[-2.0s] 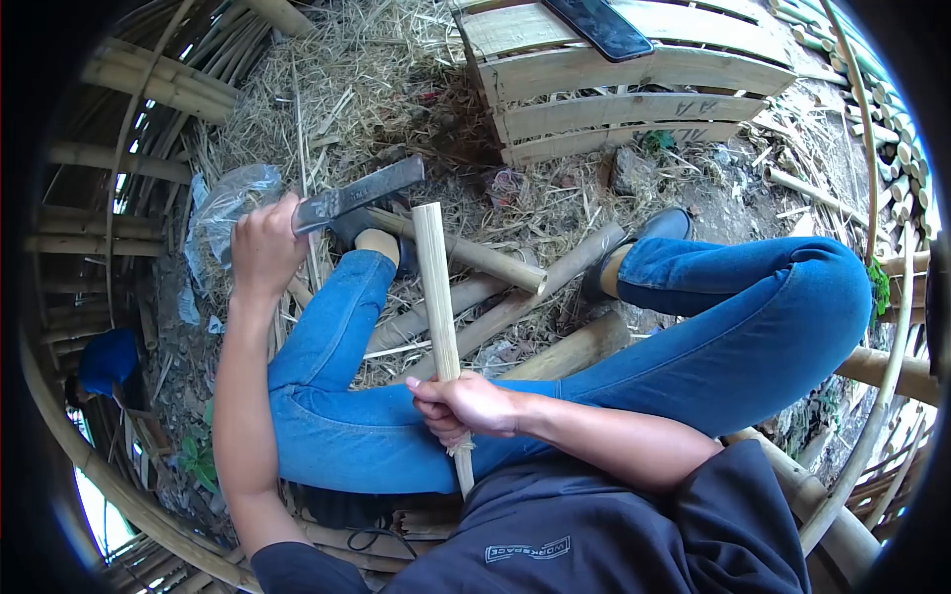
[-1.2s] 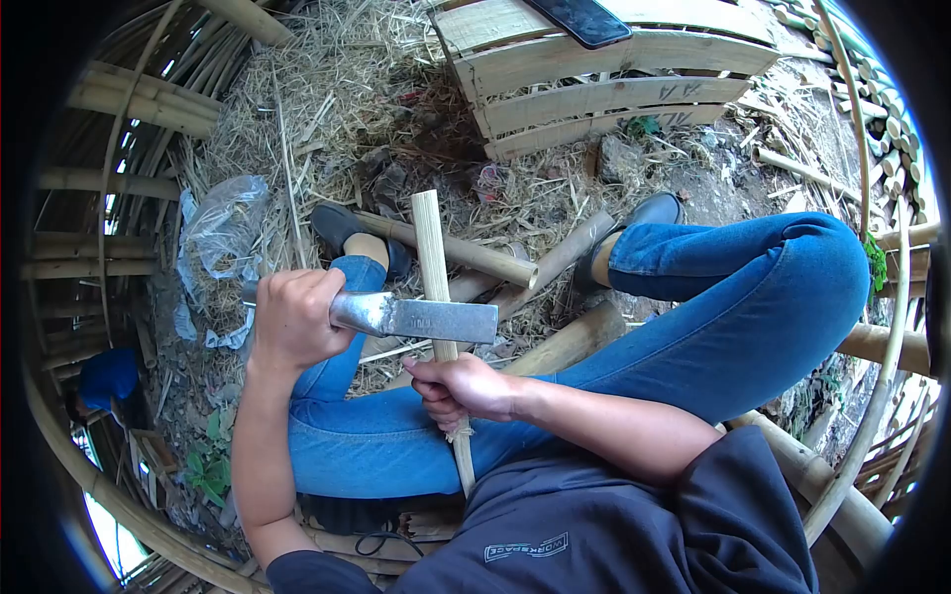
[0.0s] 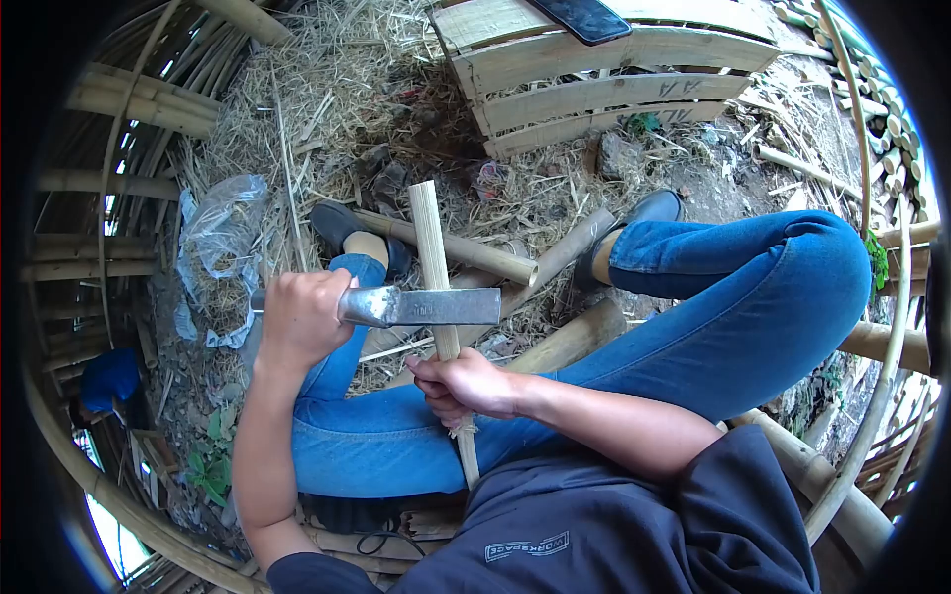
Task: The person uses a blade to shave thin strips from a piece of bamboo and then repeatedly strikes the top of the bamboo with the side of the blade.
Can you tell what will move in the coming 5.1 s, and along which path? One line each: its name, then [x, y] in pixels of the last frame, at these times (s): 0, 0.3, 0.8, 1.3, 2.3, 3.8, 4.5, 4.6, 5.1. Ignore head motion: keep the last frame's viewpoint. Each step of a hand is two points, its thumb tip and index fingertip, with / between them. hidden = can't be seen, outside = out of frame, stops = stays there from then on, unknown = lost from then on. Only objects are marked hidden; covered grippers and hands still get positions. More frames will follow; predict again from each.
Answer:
metal-handled machete blade: [389, 307] [381, 280] [290, 229] [390, 292] [381, 297] [360, 242] [355, 270] [365, 271] [316, 207]
left hand: [348, 295]/[341, 294] [334, 271]/[329, 268] [278, 243]/[264, 260] [340, 286]/[337, 278] [336, 280]/[323, 286] [318, 237]/[303, 245] [312, 261]/[297, 267] [321, 270]/[314, 267] [280, 232]/[272, 232]

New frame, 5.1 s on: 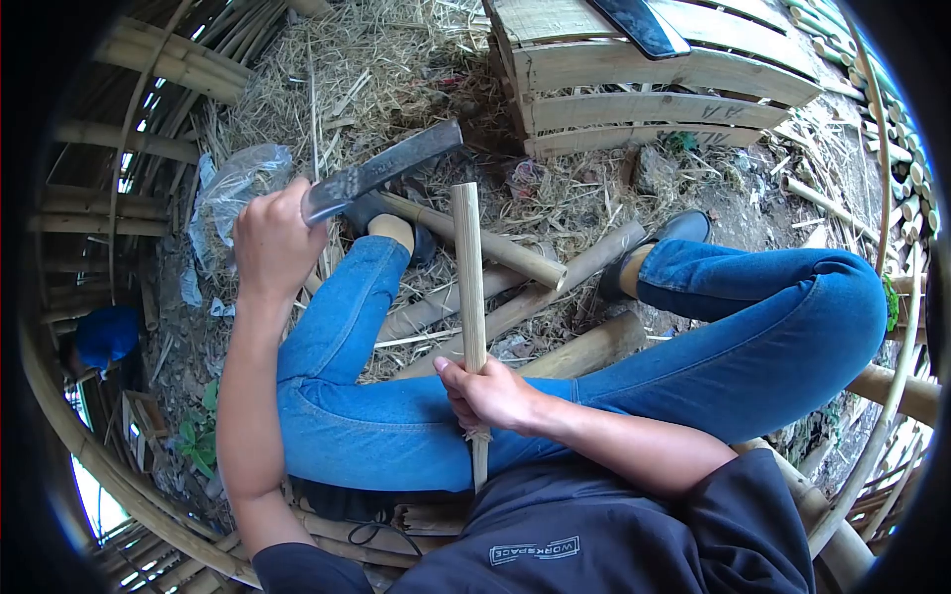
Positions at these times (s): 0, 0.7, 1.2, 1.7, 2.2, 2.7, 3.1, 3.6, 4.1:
metal-handled machete blade: [357, 181] [417, 249] [389, 180] [382, 228] [380, 185] [405, 229] [415, 243] [371, 196] [416, 254]
left hand: [315, 203]/[306, 202] [375, 228]/[354, 243] [345, 199]/[332, 203] [343, 222]/[326, 230] [333, 205]/[324, 206] [369, 217]/[345, 228] [387, 222]/[358, 237] [338, 204]/[329, 205] [391, 224]/[362, 236]
right hand: [433, 359]/[458, 392] [435, 361]/[462, 395] [429, 367]/[457, 400] [434, 360]/[464, 393] [426, 377]/[458, 410] [432, 359]/[473, 391] stops

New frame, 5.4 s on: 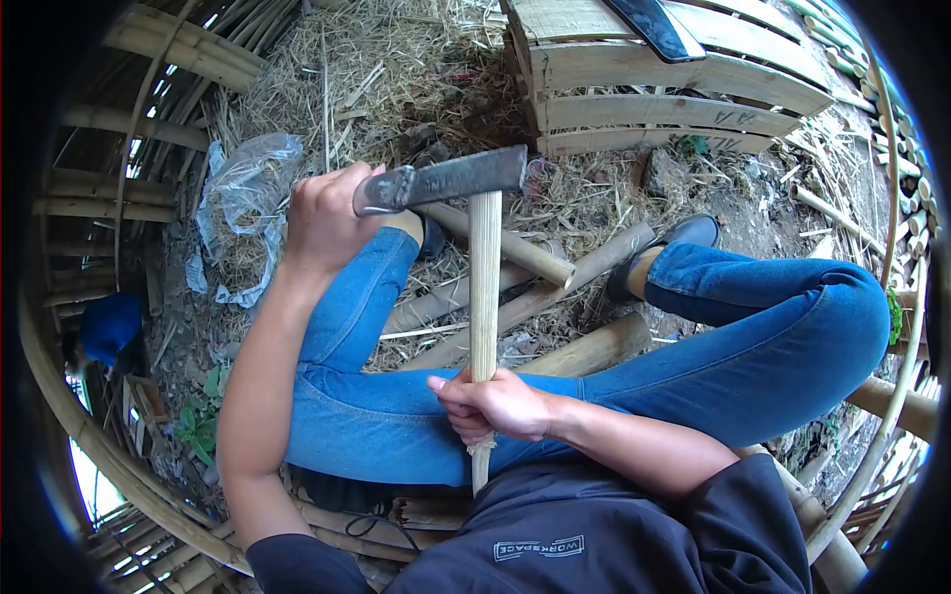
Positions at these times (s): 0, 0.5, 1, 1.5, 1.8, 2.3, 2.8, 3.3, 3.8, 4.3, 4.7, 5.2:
metal-handled machete blade: [410, 186] [432, 258] [430, 259] [387, 194] [446, 269] [441, 244] [401, 219] [418, 235] [383, 198] [450, 270] [415, 193] [437, 269]
left hand: [380, 179]/[364, 193] [410, 214]/[381, 231] [404, 206]/[380, 226] [376, 172]/[352, 195] [415, 223]/[393, 235] [389, 226]/[384, 226] [354, 222]/[342, 222] [360, 224]/[362, 218] [341, 208]/[321, 212] [397, 255]/[388, 255] [359, 205]/[355, 200] [393, 280]/[375, 275]
right hand: [430, 375]/[477, 403] [438, 361]/[483, 392] [437, 369]/[486, 398] [430, 374]/[474, 403] [445, 343]/[472, 383] [459, 334]/[473, 381] [452, 337]/[472, 382] [450, 340]/[474, 371] stops

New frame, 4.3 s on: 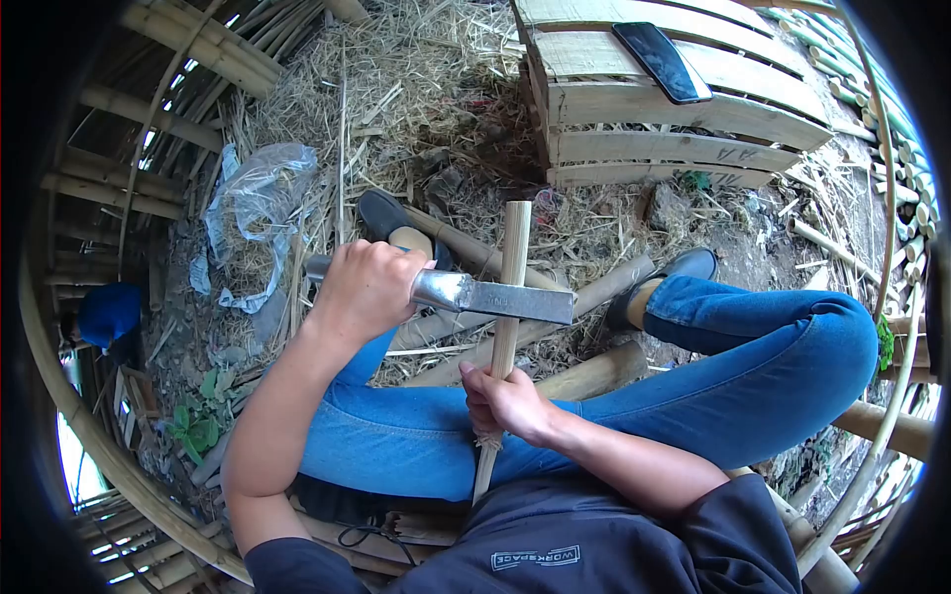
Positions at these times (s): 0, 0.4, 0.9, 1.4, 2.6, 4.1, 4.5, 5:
metal-handled machete blade: [464, 293] [435, 217] [454, 291] [464, 288] [455, 284] [406, 190] [460, 278] [452, 233]
left hand: [414, 275]/[406, 275] [382, 224]/[377, 220] [412, 298]/[396, 293] [409, 288]/[409, 277] [403, 265]/[409, 256] [348, 212]/[343, 200] [406, 279]/[401, 274] [390, 222]/[389, 221]

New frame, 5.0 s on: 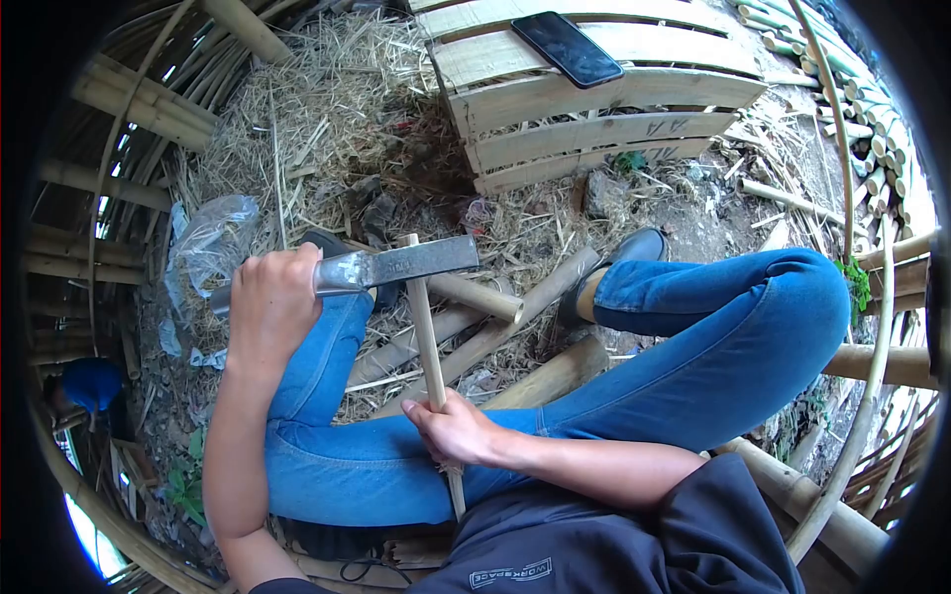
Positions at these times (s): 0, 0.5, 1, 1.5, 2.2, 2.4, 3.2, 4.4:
metal-handled machete blade: [369, 269] [346, 285] [383, 336] [331, 269] [378, 328] [367, 302] [378, 342] [381, 330]
left hand: [308, 269]/[307, 268] [298, 297]/[284, 298] [344, 323]/[329, 327] [289, 285]/[282, 282] [340, 313]/[331, 316] [327, 292]/[319, 291] [352, 314]/[327, 332] [355, 302]/[335, 310]

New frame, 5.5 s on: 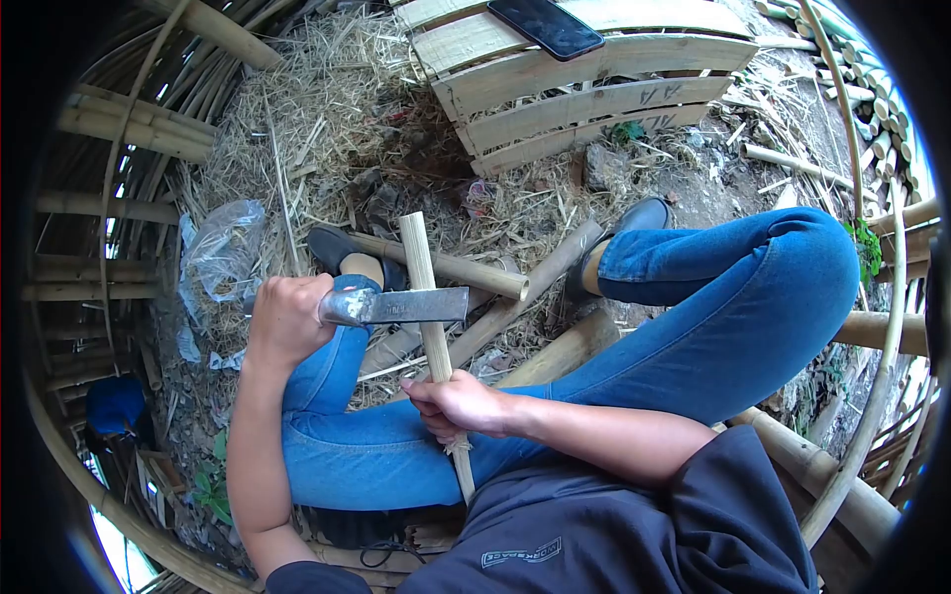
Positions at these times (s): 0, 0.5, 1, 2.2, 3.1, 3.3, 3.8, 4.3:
metal-handled machete blade: [369, 307] [338, 260] [377, 323] [392, 334] [362, 286] [308, 234] [374, 321] [346, 279]
left hand: [343, 291]/[319, 304] [304, 251]/[286, 270] [349, 324]/[323, 322] [347, 329]/[334, 332] [308, 288]/[302, 288] [262, 263]/[257, 260] [334, 302]/[315, 321] [300, 281]/[298, 272]

